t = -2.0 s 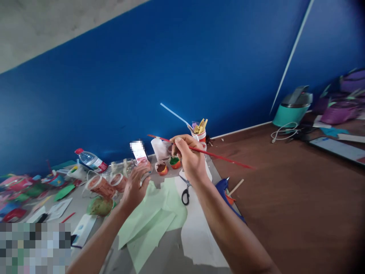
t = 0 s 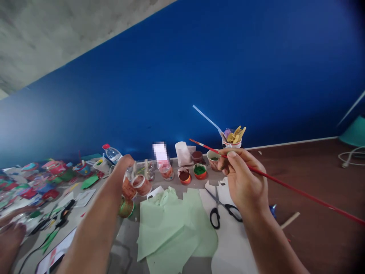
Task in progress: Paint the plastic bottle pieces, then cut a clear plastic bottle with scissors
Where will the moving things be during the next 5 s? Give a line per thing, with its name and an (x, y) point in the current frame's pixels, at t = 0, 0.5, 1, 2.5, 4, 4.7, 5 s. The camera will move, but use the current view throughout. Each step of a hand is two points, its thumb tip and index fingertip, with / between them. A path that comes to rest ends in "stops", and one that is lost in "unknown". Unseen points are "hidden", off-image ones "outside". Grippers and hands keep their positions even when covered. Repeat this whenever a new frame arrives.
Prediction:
red paintbrush: (262, 174) (266, 176) (269, 182) (222, 203) (262, 211) (260, 213) (258, 214)
clear plastic bottle with taped bands: hidden hidden (123, 142) (181, 183) (196, 204) (188, 195) (189, 195)
clear bottle piece with yellow straw: hidden hidden (109, 145) (156, 180) outside (121, 254) (119, 236)
bunch of colored straws: hidden hidden (122, 141) (185, 191) (193, 207) (186, 197) (186, 197)
right hand: (229, 154)/(221, 155) (230, 154)/(222, 155) (228, 156)/(219, 156) (187, 215)/(198, 160) (211, 217)/(203, 162) (211, 191)/(207, 151) (208, 192)/(208, 151)

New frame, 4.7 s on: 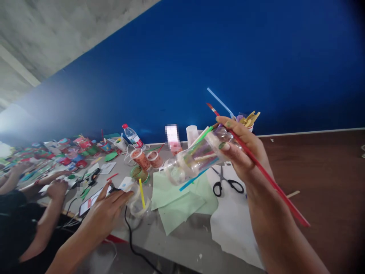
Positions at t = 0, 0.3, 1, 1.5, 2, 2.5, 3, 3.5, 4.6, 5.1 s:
red paintbrush: (254, 160) (252, 161) (248, 161) (233, 154) (233, 150) (219, 155) (215, 154) (205, 161) (213, 150) (209, 154)
clear plastic bottle with taped bands: (197, 158) (196, 159) (195, 159) (191, 155) (190, 147) (185, 161) (186, 169) (177, 166) (180, 164) (185, 164)
clear bottle piece with yellow straw: (141, 199) (139, 189) (144, 186) (138, 188) stops
bunch of colored straws: (197, 152) (197, 153) (195, 153) (193, 151) (195, 158) (185, 161) (180, 167) (171, 161) (177, 164) (176, 164)
left hand: (120, 203)/(134, 194) (123, 192)/(135, 185) (132, 185)/(140, 173) (185, 183)/(170, 157) (181, 168)/(183, 158) (176, 167)/(196, 172) (186, 177)/(198, 183) (182, 176)/(189, 175) (180, 171)/(191, 170) (159, 168)/(175, 162)
right hand: (217, 144)/(218, 119) (215, 145)/(218, 119) (212, 146)/(216, 119) (203, 139)/(209, 122) (208, 133)/(210, 123) (196, 138)/(194, 129) (195, 158)/(190, 132) (183, 157)/(180, 145) (181, 159)/(181, 158) (182, 161)/(185, 159)

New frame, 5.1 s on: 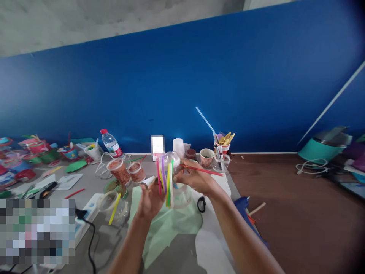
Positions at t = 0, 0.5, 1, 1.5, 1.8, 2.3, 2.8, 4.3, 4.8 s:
red paintbrush: (200, 170) (204, 168) (208, 167) (193, 164) (192, 169) (185, 180) stops
clear plastic bottle with taped bands: (175, 180) (171, 180) (158, 175) (158, 175) (159, 175) (162, 178) (160, 176) (204, 232) (198, 221)
bunch of colored straws: (165, 179) (161, 175) (147, 170) (148, 170) (148, 168) (151, 170) (148, 169) (186, 220) (183, 206)
left hand: (146, 183)/(163, 176) (167, 185)/(169, 178) (152, 176)/(156, 173) (155, 175)/(156, 173) (154, 176)/(156, 175) (156, 177)/(158, 177) (154, 177)/(156, 175) (190, 224)/(192, 223) (195, 218)/(193, 208)

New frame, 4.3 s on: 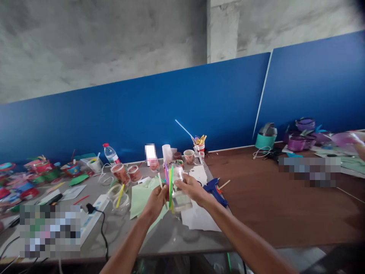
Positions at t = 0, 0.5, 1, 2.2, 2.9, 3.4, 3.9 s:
bunch of colored straws: (169, 185) (169, 182) (166, 188) (161, 199) (163, 201) (164, 203) (164, 212)
left hand: (170, 184)/(173, 189) (175, 186)/(176, 184) (172, 190)/(175, 190) (164, 194)/(161, 198) (165, 187)/(162, 188) (158, 189)/(156, 193) (172, 191)/(170, 192)
right hand: (175, 182)/(175, 183) (176, 186)/(175, 182) (174, 193)/(173, 187) (175, 193)/(177, 190) (174, 197)/(175, 189) (183, 181)/(180, 181) (182, 186)/(178, 187)

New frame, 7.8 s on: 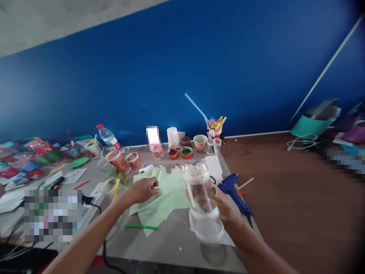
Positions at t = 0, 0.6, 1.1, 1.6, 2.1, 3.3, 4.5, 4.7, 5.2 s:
red paintbrush: (179, 167) (204, 168) (212, 170) (184, 160) (165, 161) (168, 157) (171, 158) stops
clear plastic bottle with taped bands: (202, 202) (204, 203) (199, 202) (191, 218) (191, 222) (192, 222) (209, 200) (203, 188) (199, 183)
left hand: (157, 190)/(155, 190) (190, 168)/(195, 179) (204, 171)/(204, 173) (183, 163)/(180, 163) (167, 163)/(165, 163) (166, 157)/(164, 158) (165, 165)/(163, 169) (176, 187)/(177, 189) (187, 220)/(184, 186)
right hand: (211, 192)/(194, 185) (220, 207)/(193, 184) (220, 227)/(186, 196) (214, 253)/(182, 213) (210, 255)/(180, 216) (213, 255)/(181, 218) (222, 192)/(198, 182) (211, 176)/(197, 174) (208, 171)/(190, 177)

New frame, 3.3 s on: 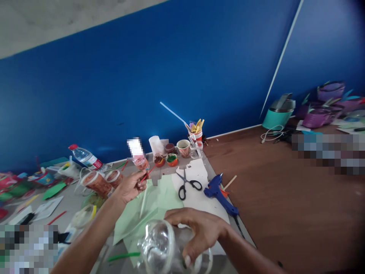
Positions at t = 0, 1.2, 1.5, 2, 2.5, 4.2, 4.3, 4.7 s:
clear plastic bottle with taped bands: (170, 248) (186, 217) (183, 202) (180, 197) (181, 222) hidden (132, 183) (131, 185)
left hand: (147, 171)/(146, 173) (145, 181)/(144, 186) (155, 207)/(159, 207) (166, 246)/(164, 203) (164, 226)/(172, 206) unknown
right hand: outside/(161, 243) (196, 207)/(176, 197) (189, 187)/(176, 187) (187, 182)/(171, 191) (180, 189)/(164, 202) (179, 180)/(178, 176) (183, 173)/(183, 172) (186, 191)/(188, 184)

